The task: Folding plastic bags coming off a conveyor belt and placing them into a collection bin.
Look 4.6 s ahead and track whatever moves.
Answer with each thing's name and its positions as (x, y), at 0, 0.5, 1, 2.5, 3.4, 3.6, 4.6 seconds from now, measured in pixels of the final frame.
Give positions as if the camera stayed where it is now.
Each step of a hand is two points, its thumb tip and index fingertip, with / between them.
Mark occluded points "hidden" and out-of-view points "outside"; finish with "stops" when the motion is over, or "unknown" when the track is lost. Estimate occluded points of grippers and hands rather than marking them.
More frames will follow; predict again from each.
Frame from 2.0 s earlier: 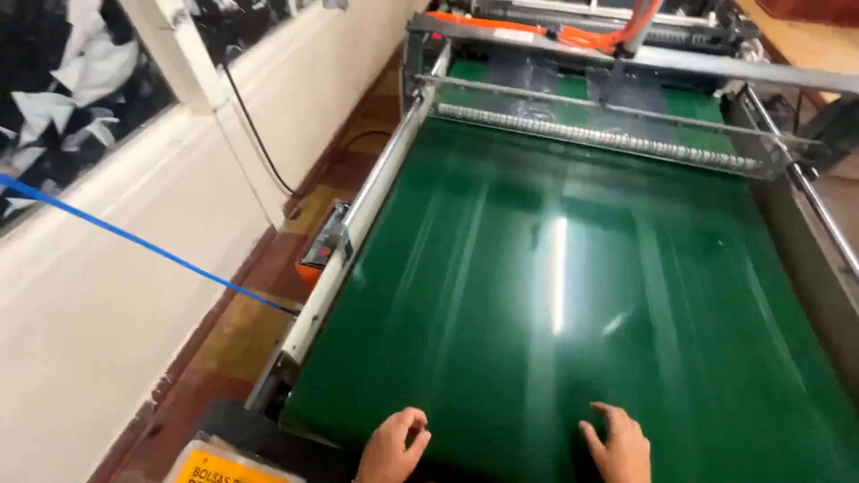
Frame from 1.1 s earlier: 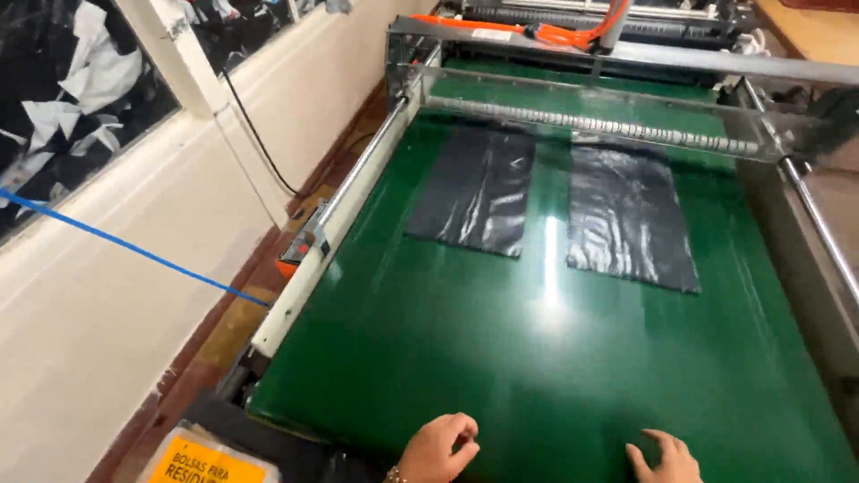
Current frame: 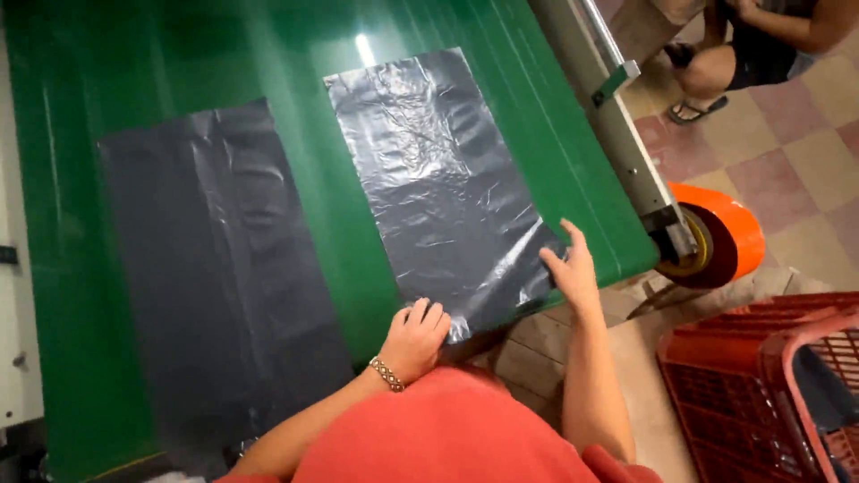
black plastic bag: (440, 192) (433, 230) (423, 198) (428, 231) (421, 237) (426, 234) (476, 242)
left hand: (441, 336)/(443, 318) (396, 322)/(396, 317) (355, 175)/(341, 173) (340, 223)/(348, 223) (404, 280)/(382, 234) (399, 267)/(391, 281) (438, 234)/(424, 241)
right hand: (544, 253)/(564, 221) (553, 269)/(545, 258) (471, 152)/(483, 146) (502, 239)/(495, 235) (463, 211)/(473, 173) (438, 249)/(427, 215) (489, 265)/(484, 261)

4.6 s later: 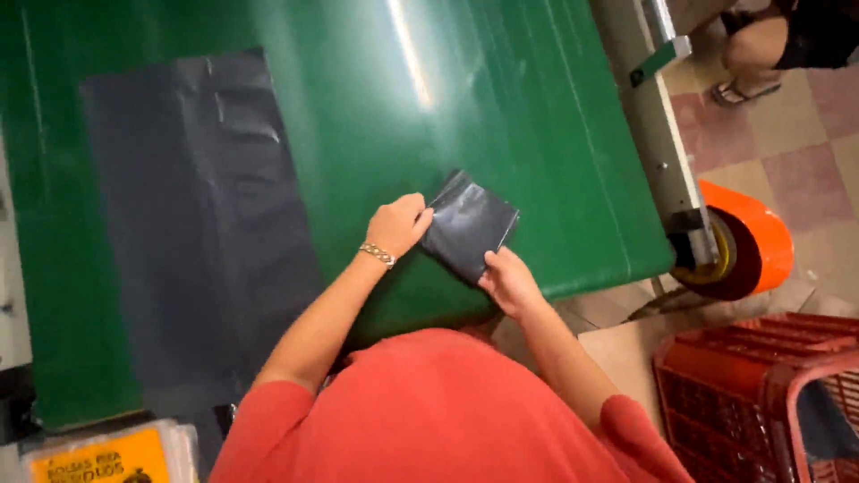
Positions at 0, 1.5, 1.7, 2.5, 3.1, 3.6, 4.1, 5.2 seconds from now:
black plastic bag: (201, 235) (190, 226) (187, 193) (207, 147) (204, 179) (214, 187) (214, 217) (227, 247)
left hand: (432, 212)/(415, 217) (172, 366)/(168, 353) (117, 272)/(126, 274) (99, 134)/(87, 137) (131, 260)/(118, 254) (236, 232)/(213, 194) (61, 192)/(149, 182) (209, 321)/(200, 315)
right hand: (482, 250)/(479, 244) (309, 341)/(263, 298) (278, 277)/(269, 260) (250, 107)/(277, 92) (311, 213)/(312, 191) (244, 120)/(245, 64) (243, 174)/(228, 169) (218, 310)/(194, 296)

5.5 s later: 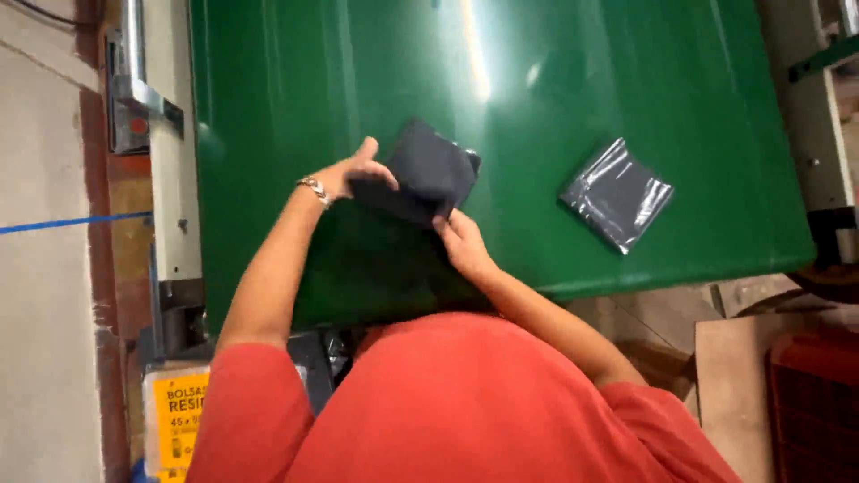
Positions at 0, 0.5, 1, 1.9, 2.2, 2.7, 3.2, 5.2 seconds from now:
black plastic bag: (423, 174) (432, 177) (641, 187) (652, 192) (673, 211) outside outside outside
left hand: (374, 147)/(388, 184) (406, 162)/(388, 151) (604, 160)/(580, 151) (611, 178)/(601, 144) (646, 187)/(644, 167) (735, 241)/(757, 219) (697, 241)/(702, 232) (429, 258)/(426, 239)
right hand: (436, 221)/(426, 221) (440, 202)/(439, 195) (643, 200)/(696, 180) (587, 223)/(625, 189) (652, 208)/(724, 162) outside outside (617, 243)/(646, 208)

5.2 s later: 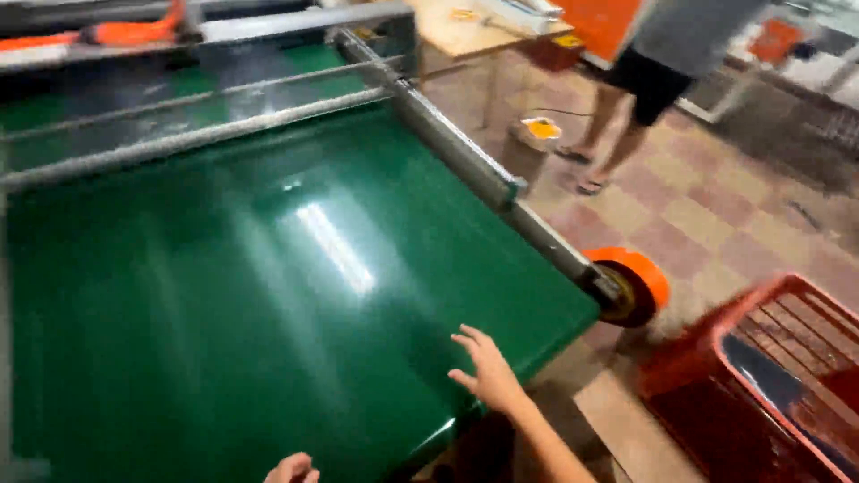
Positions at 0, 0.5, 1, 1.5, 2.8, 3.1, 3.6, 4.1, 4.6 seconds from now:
black plastic bag: (295, 83) (295, 83) (295, 83) (399, 295) (386, 315) (386, 310) (385, 308) (396, 334) (400, 334)
left hand: (317, 475)/(310, 456) outside (403, 440)/(396, 421) (446, 445)/(445, 396) (310, 296)/(306, 295) (308, 293)/(305, 292) (310, 303)/(351, 305) (321, 362)/(318, 356) (395, 346)/(376, 318)
right hand: (451, 374)/(453, 337) (407, 384)/(404, 353) (473, 336)/(484, 312) (503, 349)/(535, 335) (394, 245)/(406, 244) (393, 258)/(389, 234) (401, 262)/(399, 252) (458, 327)/(452, 328) (413, 349)/(403, 315)

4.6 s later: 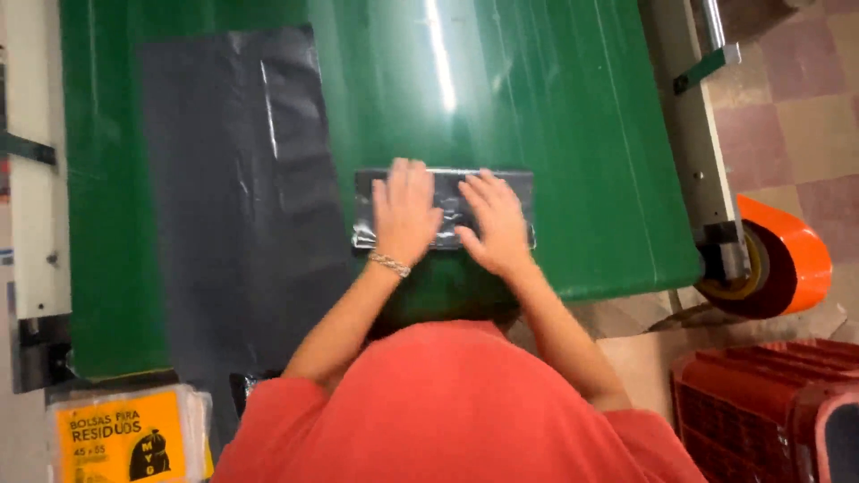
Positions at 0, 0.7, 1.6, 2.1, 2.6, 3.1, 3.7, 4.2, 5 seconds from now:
black plastic bag: (444, 209) (457, 218) (497, 214) stops
black plastic bag: (244, 201) (244, 201) (244, 201) (264, 223) (253, 210) (295, 165) (291, 165) (269, 191) (272, 193)
left hand: (439, 211)/(430, 172) (407, 265)/(403, 262) (395, 326)/(367, 273) (196, 365)/(206, 340) (155, 365)/(148, 349) (165, 125)/(156, 120) (240, 143)/(232, 130) (78, 140)/(167, 149) (246, 202)/(216, 160)
right hand: (455, 228)/(460, 186) (428, 277)/(418, 237) (433, 298)/(437, 287) (314, 373)/(313, 327) (347, 329)/(339, 311) (312, 113)/(318, 107) (305, 95)/(324, 73) (298, 186)/(280, 177) (212, 214)/(224, 162)

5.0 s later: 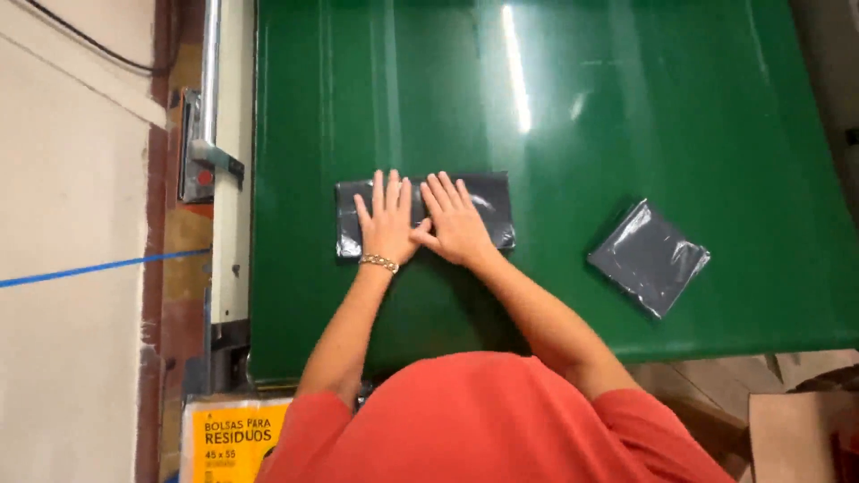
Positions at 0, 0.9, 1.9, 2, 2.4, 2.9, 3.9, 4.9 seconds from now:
black plastic bag: (424, 215) (463, 231) (636, 259) (649, 261) (645, 250) (659, 259) outside outside
left hand: (428, 223)/(406, 182) (421, 204)/(432, 238) (617, 235)/(598, 227) (631, 235)/(613, 230) (635, 222)/(616, 218) (649, 234)/(626, 212) (735, 278)/(735, 251) (697, 319)/(698, 310)
right hand: (408, 234)/(422, 185) (468, 278)/(460, 280) (660, 276)/(707, 251) (670, 278)/(712, 255) (677, 265)/(701, 248) (689, 279)/(738, 257) outside outside

